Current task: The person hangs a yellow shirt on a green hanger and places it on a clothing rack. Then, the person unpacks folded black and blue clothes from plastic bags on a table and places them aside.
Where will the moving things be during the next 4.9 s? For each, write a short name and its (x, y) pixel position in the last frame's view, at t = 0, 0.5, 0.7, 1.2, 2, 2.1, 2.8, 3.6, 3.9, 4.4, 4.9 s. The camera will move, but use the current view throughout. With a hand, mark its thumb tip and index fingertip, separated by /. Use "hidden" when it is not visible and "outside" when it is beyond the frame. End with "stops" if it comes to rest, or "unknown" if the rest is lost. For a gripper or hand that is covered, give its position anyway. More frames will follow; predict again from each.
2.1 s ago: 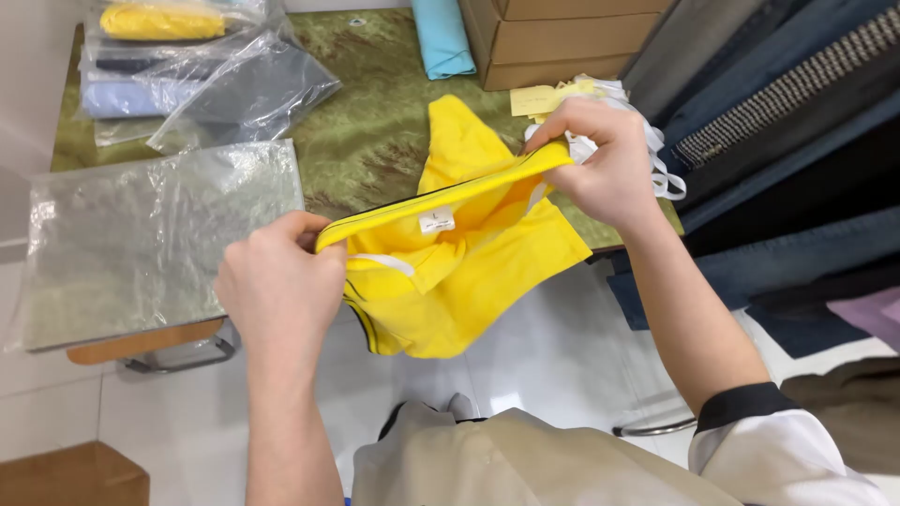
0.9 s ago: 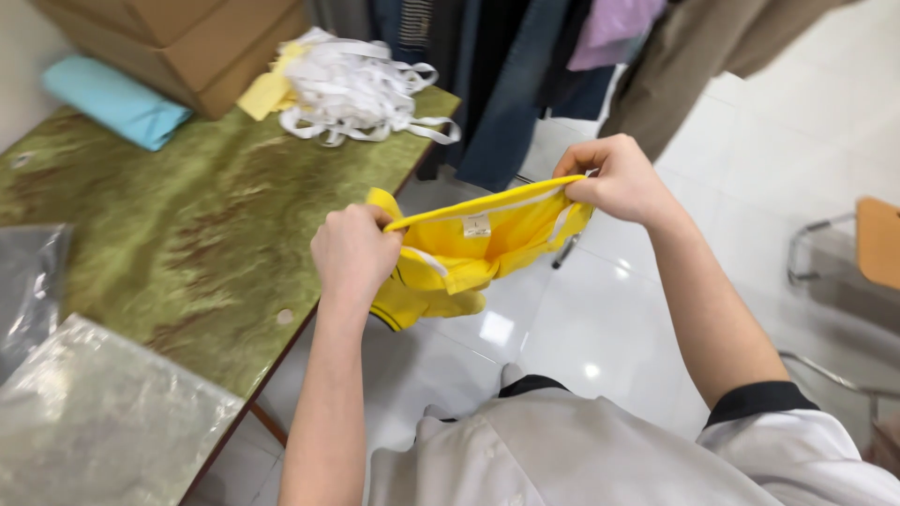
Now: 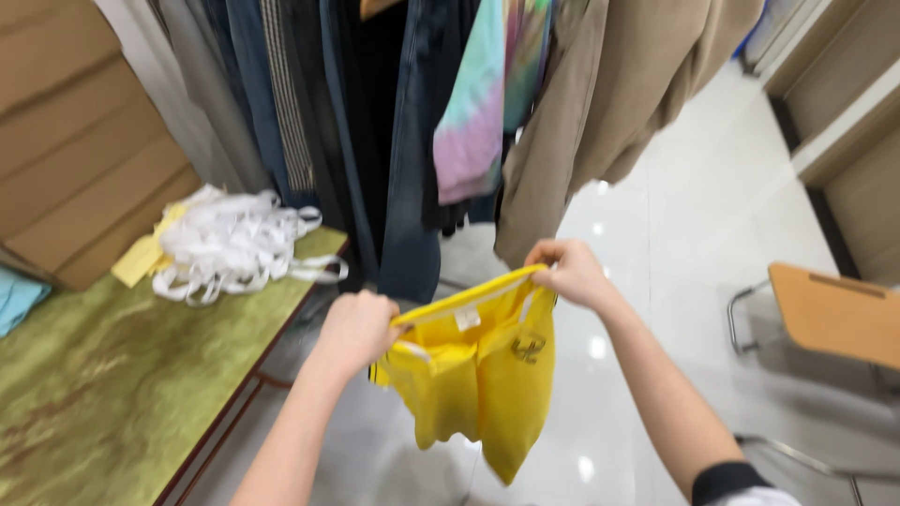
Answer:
yellow polo shirt: (471, 372) (448, 295) (425, 265) (405, 235) (421, 196) (423, 194) (414, 216) (420, 241) (415, 250) (436, 234) (435, 222)
green plastic hanger: hidden outside outside outside outside outside (554, 96) (607, 202) (572, 202) (488, 192) (470, 198)
left hand: (401, 328)/(392, 326) (417, 257)/(391, 266) (403, 223)/(385, 228) (401, 182)/(388, 192) (410, 153)/(395, 164) (411, 153)/(396, 164) (412, 165)/(402, 173) (409, 173)/(390, 181) (401, 178)/(388, 186) (425, 177)/(409, 184) (449, 152)/(444, 171)
right hand: (538, 278)/(526, 271) (530, 212)/(517, 213) (510, 193)/(493, 191) outside outside outside (549, 137)/(552, 128) (656, 228)/(655, 239) (627, 223)/(628, 236) (550, 200)/(556, 213) (523, 211)/(526, 218)

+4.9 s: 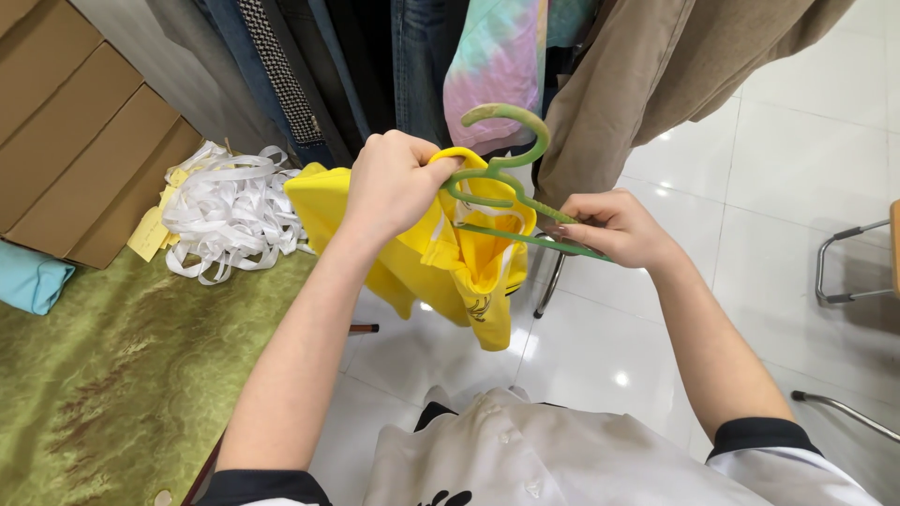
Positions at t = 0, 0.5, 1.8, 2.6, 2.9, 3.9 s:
yellow polo shirt: (429, 260) (419, 261) (385, 268) (387, 269) (394, 255) (396, 269)
green plastic hanger: (485, 204) (490, 198) (376, 194) (329, 208) (342, 202) (387, 203)
left hand: (448, 157)/(443, 184) (460, 187)/(451, 189) (347, 198)/(342, 198) (303, 225)/(297, 235) (321, 218)/(317, 225) (368, 218)/(368, 218)
right hand: (557, 229)/(561, 237) (564, 222)/(570, 234) (522, 204)/(524, 217) (534, 182)/(545, 193) (527, 172)/(534, 186) (487, 205)/(492, 194)

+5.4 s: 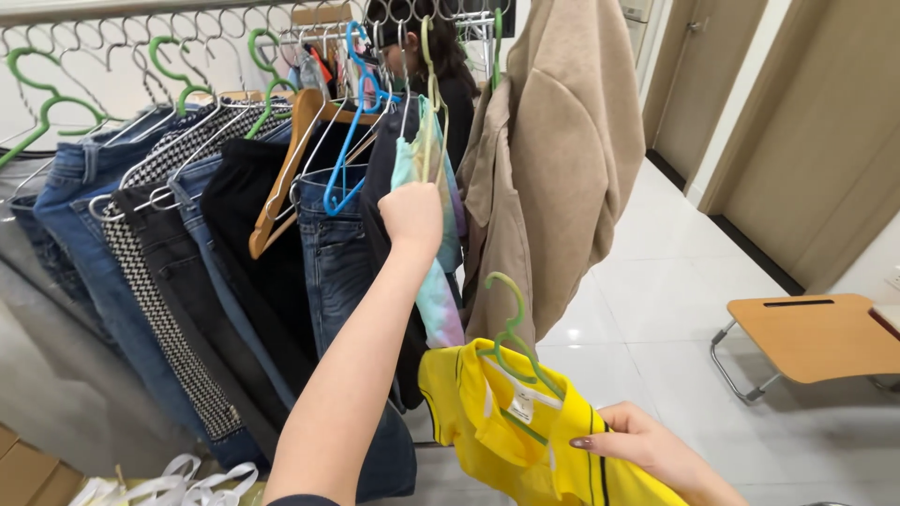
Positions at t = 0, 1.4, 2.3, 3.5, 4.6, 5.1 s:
yellow polo shirt: (527, 443) (580, 386) (471, 273) (453, 271) (431, 285) (427, 284)
green plastic hanger: (515, 363) (544, 251) (440, 78) (432, 81) (415, 81) (420, 84)
pastel tie-dye shirt: (439, 246) (409, 222) (401, 237) (402, 206) (389, 263) (381, 269)
pale yellow-green hanger: (429, 134) (417, 136) (404, 131) (389, 115) (382, 107) (393, 88)
left hand: (413, 212)/(427, 216) (363, 187)/(350, 195) (366, 197)/(362, 201) (367, 195)/(355, 200) (389, 158)/(379, 174) (377, 156)/(372, 161)
right hand: (573, 443)/(566, 457) (594, 318)/(583, 338) (438, 124)/(444, 134) (439, 106)/(440, 138) (453, 192)/(466, 189) (489, 190)/(498, 188)

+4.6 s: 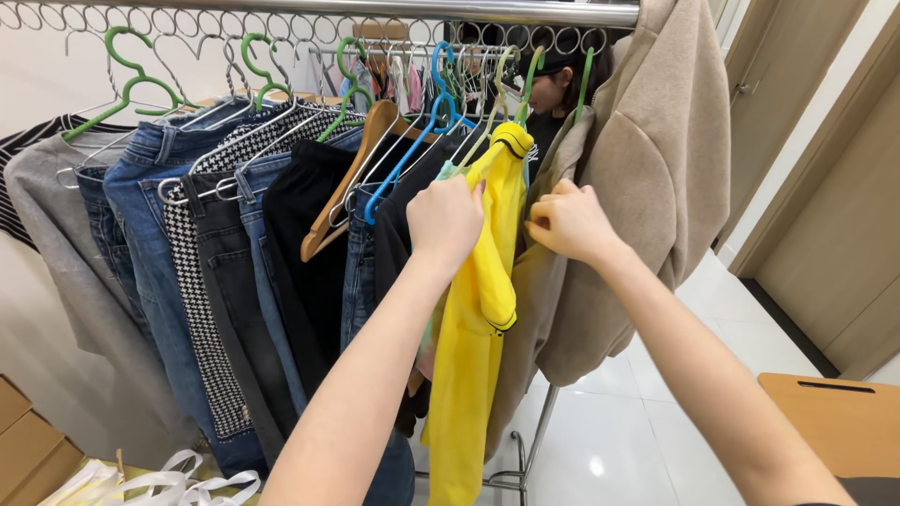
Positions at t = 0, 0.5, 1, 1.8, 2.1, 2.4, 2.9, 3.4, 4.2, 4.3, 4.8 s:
yellow polo shirt: (475, 316) (470, 315) (475, 310) (435, 455) stops
pastel tie-dye shirt: (439, 288) (428, 293) (440, 316) (422, 348) (422, 348) (422, 348) (422, 348) hidden hidden hidden hidden
pale yellow-green hanger: (482, 134) (497, 116) (499, 114) hidden hidden hidden hidden hidden hidden hidden hidden
left hand: (481, 187)/(464, 201) (467, 183)/(458, 186) (488, 206)/(469, 201) outside outside outside outside unknown
right hand: (529, 229)/(544, 228) (567, 232)/(579, 231) (550, 240)/(558, 238) (454, 311)/(458, 271) outside outside outside outside outside outside outside

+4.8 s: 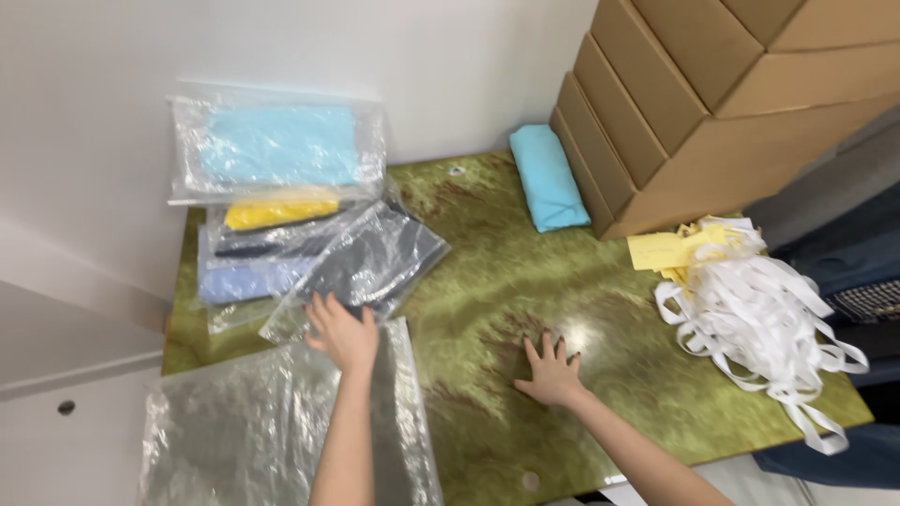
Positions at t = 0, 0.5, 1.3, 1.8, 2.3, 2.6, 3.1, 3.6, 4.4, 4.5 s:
clear plastic bag with folded black garment: (368, 264) (359, 270) (365, 278) (397, 258) (481, 243) (483, 276) (477, 292) (524, 305) (545, 316) (545, 318)
left hand: (366, 311)/(331, 295) (305, 324)/(263, 331) (299, 303)/(262, 304) (320, 286)/(295, 288) (412, 291)/(415, 291) (479, 328)/(481, 333) (547, 345)/(536, 353) (474, 274)/(454, 271) (470, 281)/(473, 294) (468, 283)/(470, 294)
right hand: (514, 384)/(528, 342) (414, 252)/(441, 222) (417, 261)/(430, 263) (442, 231)/(451, 229) (522, 196)/(528, 195) (525, 224)/(524, 220) (537, 246)/(546, 257) (637, 319)/(640, 328) (658, 324)/(656, 330) (658, 318)/(657, 326)

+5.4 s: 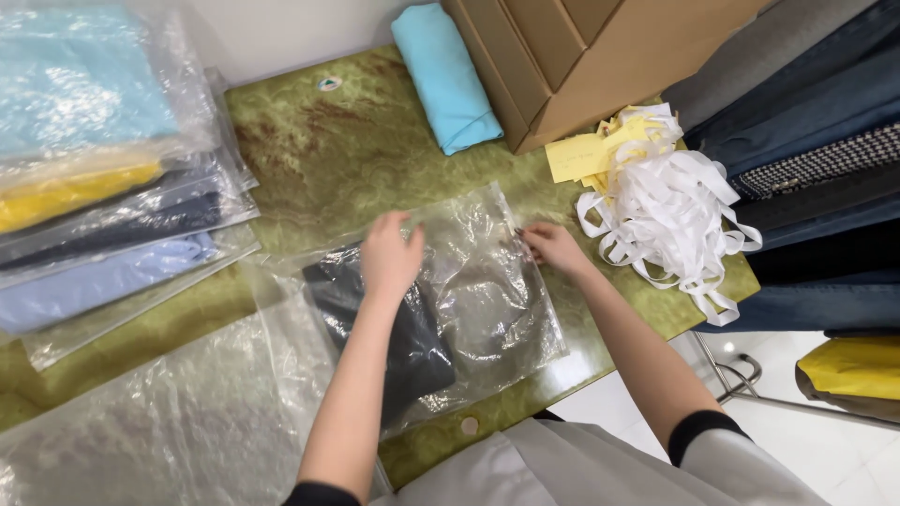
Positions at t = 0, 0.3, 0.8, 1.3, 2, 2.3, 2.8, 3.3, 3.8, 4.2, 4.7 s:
clear plastic bag with folded black garment: (415, 320) (418, 307) (410, 302) (417, 292) (425, 286) (424, 291) (414, 298) (411, 300) stops
left hand: (419, 228)/(407, 218) (483, 184)/(478, 177) (499, 181)/(495, 180) (503, 174)/(498, 171) (470, 146)/(466, 145) (470, 158)/(462, 160) (524, 231)/(507, 242) (534, 279)/(525, 284) (534, 280)/(524, 285) (532, 284)/(526, 286) (533, 291)/(528, 290)
right hand: (523, 236)/(521, 236) (507, 200)/(505, 194) (505, 188)/(499, 186) (515, 198)/(511, 196) (569, 291)/(565, 292) (570, 305)/(566, 307) (556, 317)/(556, 320) (552, 324)/(554, 326) (546, 328)/(550, 330) stops

